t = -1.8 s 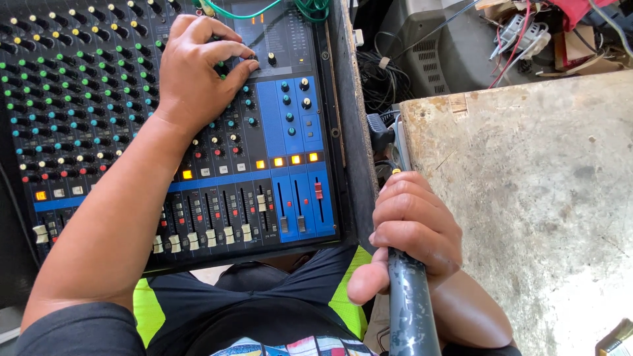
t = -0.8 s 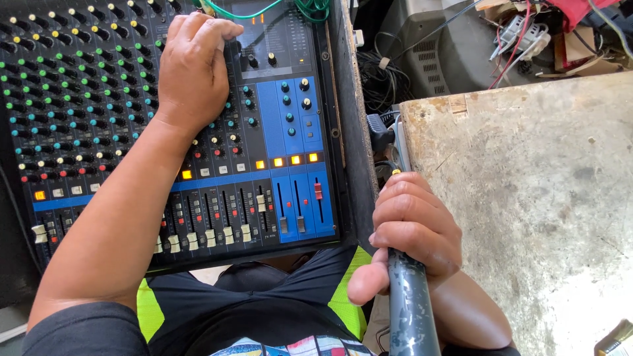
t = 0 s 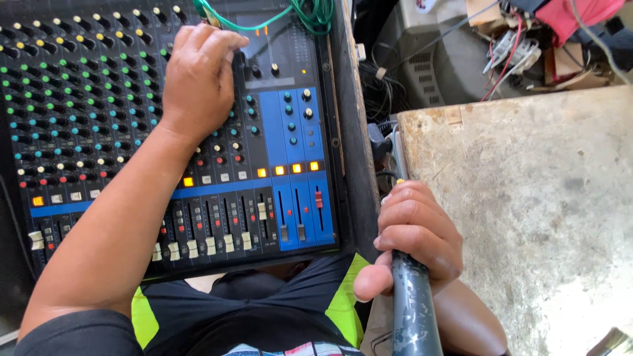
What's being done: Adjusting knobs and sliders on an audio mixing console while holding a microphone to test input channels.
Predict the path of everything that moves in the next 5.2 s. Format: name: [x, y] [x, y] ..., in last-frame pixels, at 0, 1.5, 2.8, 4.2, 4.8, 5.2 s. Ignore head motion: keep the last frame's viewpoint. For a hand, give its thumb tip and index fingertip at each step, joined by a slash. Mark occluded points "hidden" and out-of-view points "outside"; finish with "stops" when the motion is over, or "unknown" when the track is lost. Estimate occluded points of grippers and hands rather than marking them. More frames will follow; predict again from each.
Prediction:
dark grey handheld microphone: [411, 287] [430, 226] [386, 215] [437, 335] stops
left hand: [222, 52]/[242, 42] [226, 59]/[235, 54] [216, 58]/[236, 33] [220, 54]/[245, 37] [222, 52]/[245, 41] [268, 59]/[271, 53]
right hand: [364, 292]/[382, 244] [404, 235]/[409, 227] [346, 202]/[363, 217] outside/[396, 278] outside/[394, 284] outside/[396, 283]

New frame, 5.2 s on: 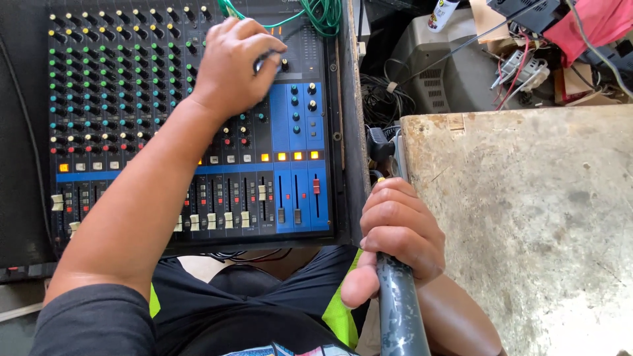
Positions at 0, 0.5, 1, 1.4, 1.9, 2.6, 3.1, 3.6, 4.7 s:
left hand: [277, 56]/[281, 51] [287, 65]/[288, 56] [289, 63]/[284, 57] [291, 65]/[286, 49] [288, 64]/[284, 53] stops
right hand: [355, 300]/[368, 244] [353, 297]/[368, 244] [352, 298]/[369, 242] [351, 296]/[368, 241] [353, 295]/[367, 242] [347, 293]/[366, 239] stops

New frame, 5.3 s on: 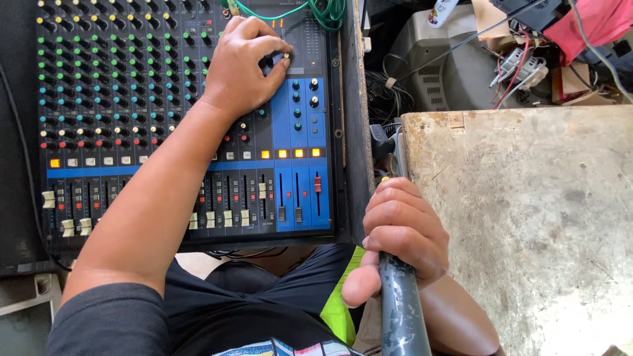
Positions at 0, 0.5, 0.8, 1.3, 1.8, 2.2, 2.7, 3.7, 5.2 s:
dark grey handheld microphone: [399, 284] [399, 284] [398, 282] [399, 284] [399, 284] [399, 284] [400, 284] [399, 283] [386, 287]
left hand: [288, 57]/[289, 50] [294, 58]/[281, 52] [295, 58]/[280, 53] [291, 57]/[284, 53] [292, 60]/[283, 51] [291, 59]/[283, 52] [292, 60]/[282, 53] [292, 60]/[284, 50] [35, 24]/outside
right hand: [354, 301]/[370, 244] [355, 300]/[371, 245] [353, 300]/[371, 242] [356, 301]/[372, 244] [355, 301]/[372, 245] [356, 301]/[371, 245] [355, 300]/[371, 245] [352, 299]/[369, 244] [340, 289]/[362, 242]

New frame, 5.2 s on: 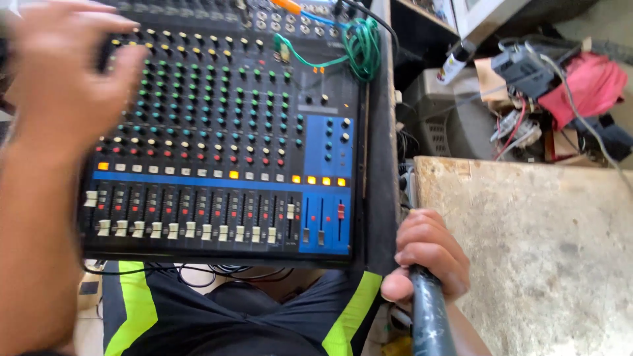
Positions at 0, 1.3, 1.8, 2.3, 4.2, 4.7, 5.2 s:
left hand: [138, 51]/[130, 30] [61, 146]/[30, 117] [56, 182]/[68, 176] [54, 173]/[44, 157] unknown
right hand: [393, 294]/[400, 261] [403, 257]/[410, 257] unknown

